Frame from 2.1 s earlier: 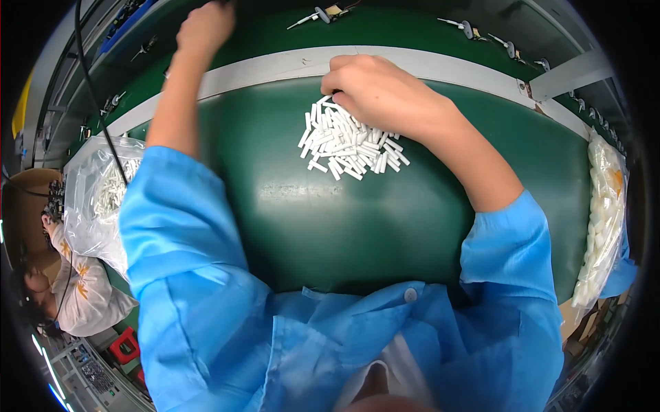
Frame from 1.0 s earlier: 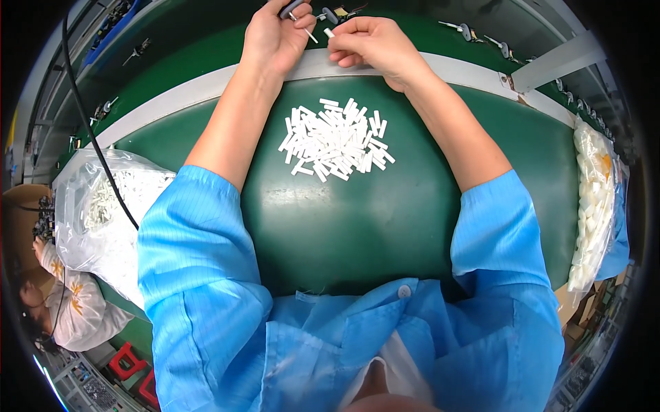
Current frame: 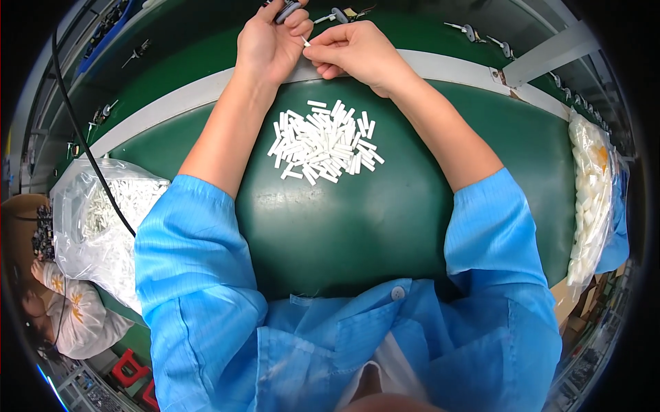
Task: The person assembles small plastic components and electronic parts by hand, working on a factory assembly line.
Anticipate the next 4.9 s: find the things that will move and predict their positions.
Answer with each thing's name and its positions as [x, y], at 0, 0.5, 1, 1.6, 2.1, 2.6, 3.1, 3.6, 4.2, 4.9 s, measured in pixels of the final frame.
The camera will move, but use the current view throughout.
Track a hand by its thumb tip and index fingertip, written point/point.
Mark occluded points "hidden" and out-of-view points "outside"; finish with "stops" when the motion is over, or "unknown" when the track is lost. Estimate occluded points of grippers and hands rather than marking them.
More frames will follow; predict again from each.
electronic part with gray disc and stem: [287, 10] [294, 16] [294, 5] [323, 21] [323, 21] [323, 21] [323, 21] [346, 19] [357, 23] [403, 26]
electronic part with gray disc and stem: [139, 49] [139, 49] [139, 49] [159, 42] [165, 39] [175, 38] [240, 20] hidden hidden [277, 22]
small white plastic sleeve: [307, 44] [316, 22] [312, 20] [308, 17] [308, 17] [308, 17] [308, 17] hidden hidden hidden
small white plastic sleeve: hidden hidden hidden hidden hidden [303, 68] [304, 104] [304, 104] [304, 104] hidden
left hand: outside [286, 10]/[303, 4] outside [157, 37]/[152, 26] [155, 37]/[158, 21] [178, 44]/[177, 33] outside [318, 15]/[315, 3] outside outside
right hand: [308, 52]/[311, 52] [322, 29]/[324, 22] [326, 33]/[331, 28] [322, 112]/[325, 114] [330, 89]/[327, 88] [303, 76]/[302, 68] [299, 85]/[294, 74] [341, 29]/[345, 9] [356, 13]/outside [305, 52]/[304, 45]

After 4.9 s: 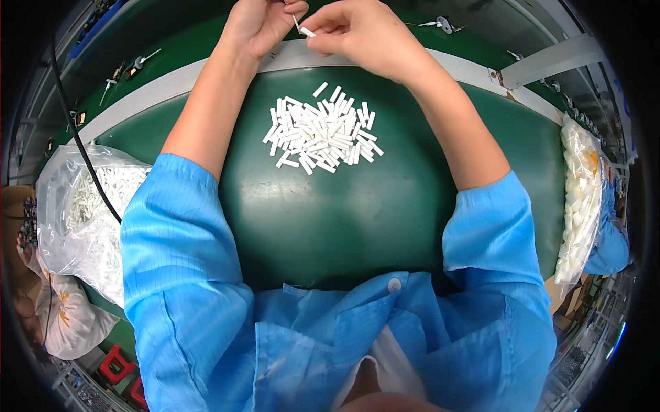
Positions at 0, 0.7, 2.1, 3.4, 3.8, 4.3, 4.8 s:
electronic part with gray disc and stem: [408, 20] [452, 33] stops
electronic part with gray disc and stem: [289, 5] outside [396, 9] stops
electronic part with gray disc and stem: [139, 63] [139, 63] [167, 45] [305, 13] [301, 11] [295, 8] [290, 6]
electronic part with gray disc and stem: [115, 75] [115, 75] [115, 75] [115, 75] [115, 75] [115, 75] [179, 38]
small white plastic sleeve: hidden hidden [315, 81] [317, 29] hidden hidden hidden
left hand: outside outside [164, 24]/[154, 37] outside outside outside [178, 16]/[172, 19]
right hand: [313, 38]/[312, 32] [314, 41]/[313, 44] [330, 74]/[330, 73] [318, 40]/[320, 42] [342, 15]/[339, 11] [340, 33]/[338, 17] [345, 88]/[341, 84]

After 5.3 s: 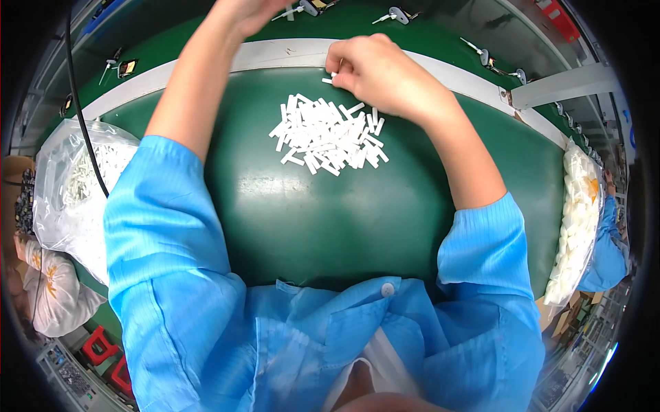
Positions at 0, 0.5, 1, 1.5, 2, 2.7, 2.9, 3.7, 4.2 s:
electronic part with gray disc and stem: [231, 16] [309, 7] [333, 6] hidden hidden hidden hidden hidden hidden
electronic part with gray disc and stem: [124, 67] [124, 67] [124, 67] [124, 67] [124, 67] [323, 15] [314, 12] [338, 8] [325, 1]
small white plastic sleeve: [334, 75] [332, 37] [344, 12] hidden hidden hidden hidden hidden hidden
small white plastic sleeve: hidden hidden hidden hidden hidden [331, 33] [335, 33] [348, 9] hidden
left hand: outside outside outside outside [145, 46]/[155, 34] outside outside outside outside
right hand: [340, 74]/[339, 67] [330, 45]/[334, 46] [352, 18]/[353, 19] [337, 62]/[340, 51] [335, 95]/[338, 96] [329, 42]/[332, 44] [334, 40]/[338, 42] [354, 16]/[357, 16] [349, 27]/[352, 18]

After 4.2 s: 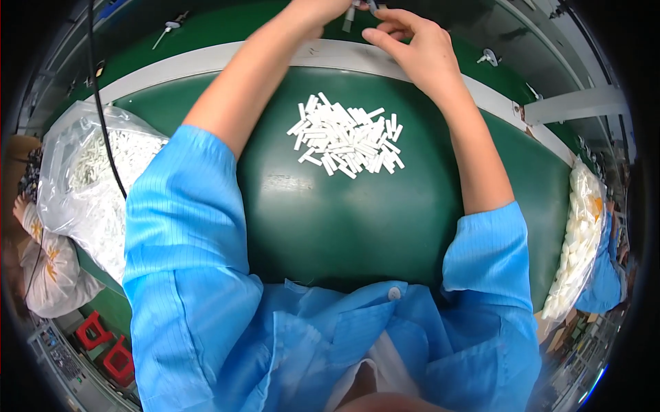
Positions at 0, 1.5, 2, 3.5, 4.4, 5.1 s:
electronic part with gray disc and stem: [363, 5] hidden hidden hidden [427, 20] [427, 20]
electronic part with gray disc and stem: [174, 24] hidden [367, 5] [348, 22] [371, 11] [371, 11]
small white plastic sleeve: hidden [320, 80] hidden [361, 25] [354, 5] [354, 5]
small white plastic sleeve: hidden hidden hidden hidden [366, 100] [376, 73]
left hand: outside outside outside [335, 3]/[351, 2] [329, 53]/[331, 33] [362, 84]/[364, 54]
right hand: [376, 32]/[380, 23] [339, 90]/[337, 90] [358, 89]/[355, 84] [368, 30]/[371, 28] [376, 106]/[369, 94] [372, 84]/[369, 63]

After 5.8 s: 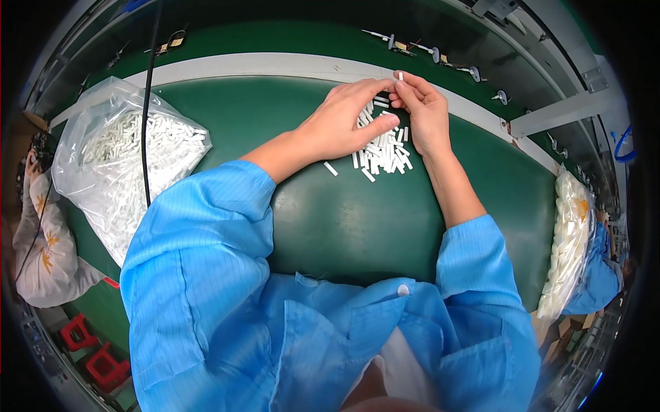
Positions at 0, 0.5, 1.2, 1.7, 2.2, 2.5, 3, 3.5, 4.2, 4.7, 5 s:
electronic part with gray disc and stem: [174, 41] [174, 41] [256, 28] [334, 7] [362, 27] [350, 29] [347, 32] [367, 35] [353, 39] [422, 56] [422, 56]
electronic part with gray disc and stem: hidden [193, 39] [193, 39] [193, 39] [193, 39] [193, 39] [193, 39] [193, 39] [193, 39] [228, 36] [363, 33]
small white plastic sleeve: [400, 76] [385, 84] [375, 87] [383, 70] [375, 69] [374, 68] [374, 68] [393, 52] hidden hidden hidden
small white plastic sleeve: hidden hidden hidden hidden hidden hidden hidden hidden [378, 106] [371, 85] [379, 64]
left hand: [394, 125]/[391, 82] [373, 130]/[378, 74] [250, 27]/[239, 27] [320, 6]/[324, 5] [365, 16]/[373, 22] [363, 14]/[372, 20] [364, 17]/[371, 21] [375, 32]/[388, 35] [343, 13]/[346, 11] [229, 26]/[229, 19] [361, 1]/[367, 6]
right hand: [397, 83]/[393, 74] [383, 88]/[378, 85] [375, 92]/[373, 88] [384, 75]/[384, 69] [373, 77]/[374, 78] [373, 76]/[373, 78] [371, 75]/[371, 77] [396, 61]/[399, 57] [390, 109]/[391, 109] [382, 90]/[384, 83] [380, 69]/[379, 69]

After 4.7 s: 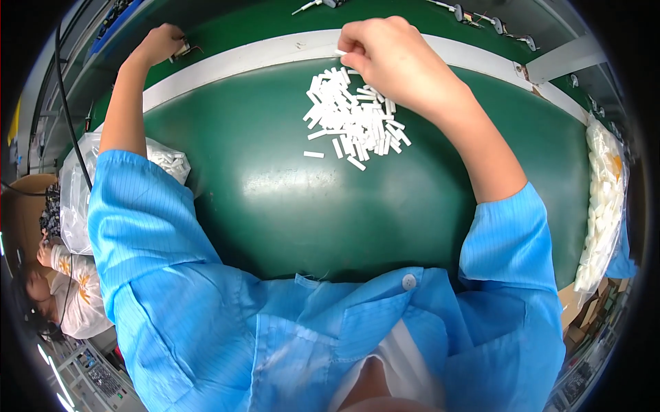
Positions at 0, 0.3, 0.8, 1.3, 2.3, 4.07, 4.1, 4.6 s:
electronic part with gray disc and stem: [181, 48] outside [322, 2] [339, 5] [346, 1] stops
electronic part with gray disc and stem: [116, 78] [116, 78] [116, 78] [116, 78] hidden outside outside outside
small white plastic sleeve: [340, 53] [347, 25] [340, 31] [357, 5] outside hidden hidden hidden
small white plastic sleeve: hidden hidden hidden hidden [347, 49] [342, 26] [345, 22] [359, 9]
left hand: [183, 36]/[183, 29] outside outside outside [155, 28]/[133, 37] outside outside outside
right hand: [352, 55]/[353, 46] [345, 31]/[347, 30] [340, 37]/[344, 37] [368, 14]/[368, 7] [353, 53]/[343, 45] [346, 32]/[349, 34] [349, 28]/[350, 30] [364, 23]/[365, 7]

